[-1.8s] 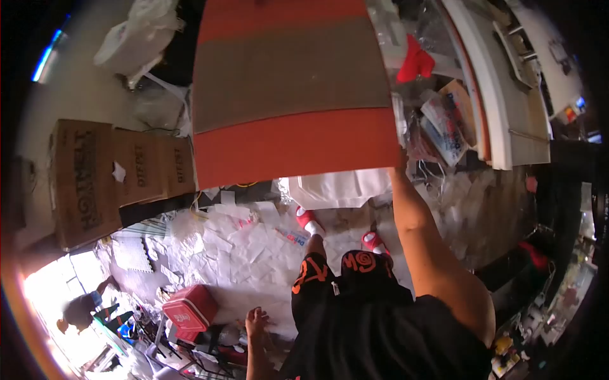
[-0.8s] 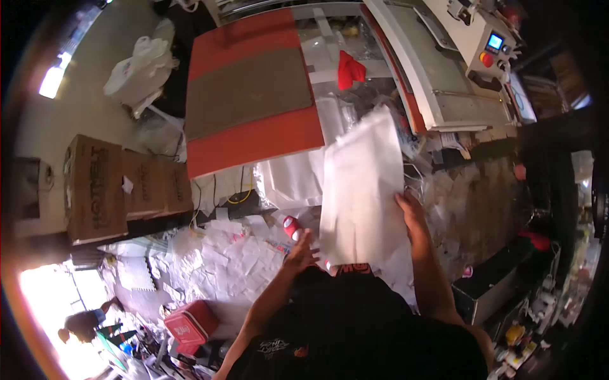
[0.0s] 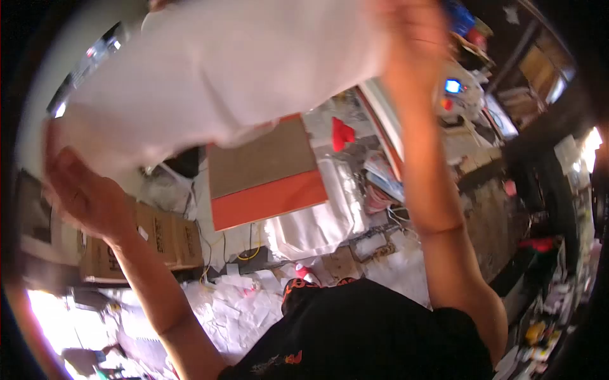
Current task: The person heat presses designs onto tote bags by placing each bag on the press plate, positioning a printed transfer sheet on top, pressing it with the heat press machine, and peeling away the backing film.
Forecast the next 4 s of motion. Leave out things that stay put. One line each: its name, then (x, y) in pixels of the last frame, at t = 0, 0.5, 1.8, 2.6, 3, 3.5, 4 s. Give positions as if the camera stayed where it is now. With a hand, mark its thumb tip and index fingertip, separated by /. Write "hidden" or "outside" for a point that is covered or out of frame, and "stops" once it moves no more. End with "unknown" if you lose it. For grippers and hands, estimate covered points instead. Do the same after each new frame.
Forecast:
white tote bag: (228, 74) (257, 160) (262, 169) stops
printed DepED transfer sheet: hidden hidden (380, 167) (390, 166) (345, 234) (269, 170) (256, 150)
left hand: (78, 147)/(77, 119) (218, 189)/(216, 182) (281, 322)/(276, 317) (305, 284)/(300, 284) (326, 246)/(323, 239) (235, 169)/(236, 173) (224, 156)/(226, 158)
right hand: (372, 18)/(367, 20) (299, 158)/(297, 153) (395, 177)/(398, 175) (402, 165)/(406, 162) (368, 225)/(364, 224) (289, 146)/(286, 136) (281, 157)/(281, 142)

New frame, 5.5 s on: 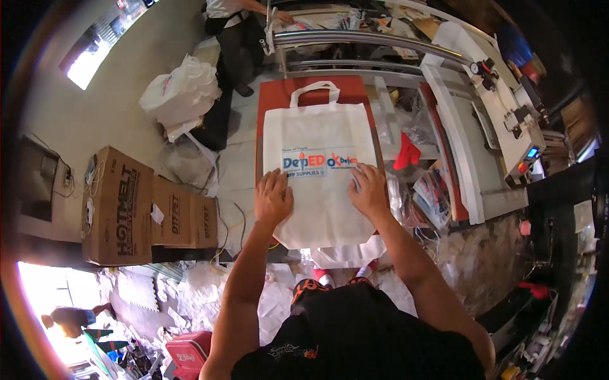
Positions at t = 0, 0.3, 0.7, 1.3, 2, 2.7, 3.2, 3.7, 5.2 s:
sliding heat press head: (490, 135) (490, 135) (490, 135) (490, 135) (483, 139) (431, 145) (339, 155) (333, 158) (333, 158)
translucent backing film: hidden hidden hidden hidden hidden hidden (477, 183) (477, 183) (511, 272)
left hand: (289, 185)/(285, 170) (287, 187)/(284, 171) (288, 186)/(283, 170) (286, 186)/(282, 171) (287, 187)/(281, 169) (275, 182)/(267, 168) (227, 260)/(223, 256) (303, 329)/(300, 324) (401, 328)/(399, 328)
right hand: (353, 179)/(355, 166) (354, 180)/(355, 166) (355, 179)/(356, 165) (355, 178)/(357, 164) (507, 175)/(515, 179) (444, 194)/(456, 191) (339, 209)/(358, 203) (381, 223)/(382, 201) (484, 256)/(479, 253)

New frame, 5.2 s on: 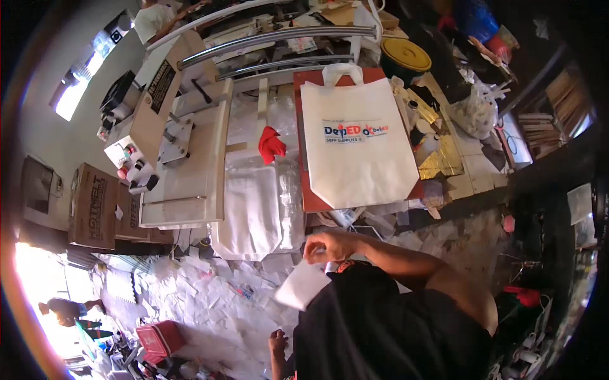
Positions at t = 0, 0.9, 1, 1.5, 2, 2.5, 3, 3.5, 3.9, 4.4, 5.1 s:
white tote bag with DepED print: (357, 142) (356, 141) (356, 142) (342, 158) (343, 175) outside outside hidden outside outside outside
left hand: (280, 328)/(282, 327) (351, 339)/(351, 338) (359, 340)/(360, 339) (390, 346)/(390, 345) (424, 357)/(424, 354) outside unknown
right hand: (312, 256)/(311, 251) (325, 173)/(305, 171) (327, 170)/(307, 172) (318, 164)/(306, 166) (305, 184)/(290, 179) outside unknown

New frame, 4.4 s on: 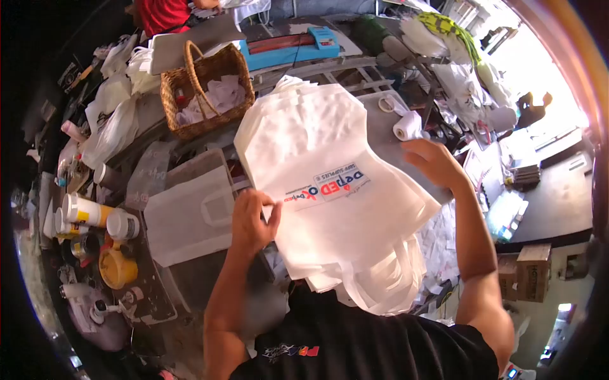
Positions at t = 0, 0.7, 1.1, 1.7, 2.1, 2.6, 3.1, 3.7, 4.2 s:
left hand: (274, 202)/(260, 201) (290, 185)/(291, 161) (304, 130)/(303, 106) (306, 127)/(304, 99) (253, 169)/(248, 150) outside outside (428, 298)/(427, 293) (443, 315)/(441, 312)
right hand: (409, 158)/(407, 144) (428, 201)/(427, 189) (365, 236)/(370, 211) (369, 253)/(381, 223) (348, 271)/(349, 239) (439, 359)/(439, 355) outside (429, 371)/(422, 374) (426, 378)/(422, 379)

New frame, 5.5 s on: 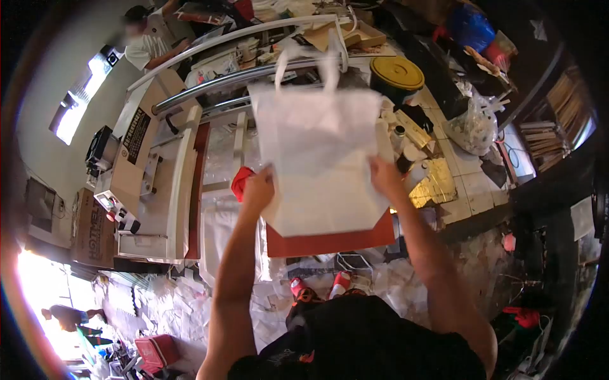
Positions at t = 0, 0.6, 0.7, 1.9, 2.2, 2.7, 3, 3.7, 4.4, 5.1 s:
white tote bag: (322, 160) (325, 186) (325, 188) (317, 242) stops
bundle of printed transfer sheets: (313, 226) (313, 226) (313, 226) (313, 226) (313, 226) (313, 226) (330, 235) (327, 243) (327, 245) (334, 224)
left hand: (266, 173)/(267, 164) (277, 205)/(269, 192) (276, 215)/(266, 203) (260, 345)/(258, 346) (249, 363)/(248, 364) (259, 362)/(258, 362) (263, 357)/(261, 356) (285, 318)/(284, 317) (283, 304)/(282, 302) (280, 308)/(279, 306)
right hand: (372, 163)/(370, 157) (376, 193)/(380, 186) (378, 199)/(383, 192) (336, 243)/(342, 233) (326, 230)/(336, 222) (324, 232)/(335, 223) (340, 231)/(349, 227) (339, 240)/(339, 238) (330, 236)/(336, 235) (341, 221)/(342, 217)

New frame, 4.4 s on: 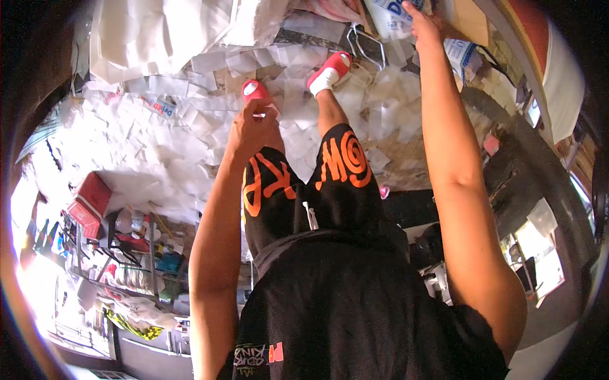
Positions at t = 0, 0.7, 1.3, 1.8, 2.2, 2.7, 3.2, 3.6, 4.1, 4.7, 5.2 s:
bundle of printed transfer sheets: (398, 14) outside outside outside outside outside outside outside outside outside outside
left hand: (274, 106)/(268, 99) (260, 111)/(255, 104) (243, 142)/(240, 137) (250, 134)/(247, 131) (268, 121)/(264, 117) (310, 69)/(306, 62) (302, 85)/(295, 79) (295, 85)/(289, 79) (301, 85)/(295, 80) outside outside
right hand: (410, 4)/(416, 9) (458, 3)/outside (377, 4)/outside (395, 4)/outside (403, 6)/outside (406, 3)/outside (384, 4)/outside outside outside (411, 9)/outside (425, 31)/(443, 1)

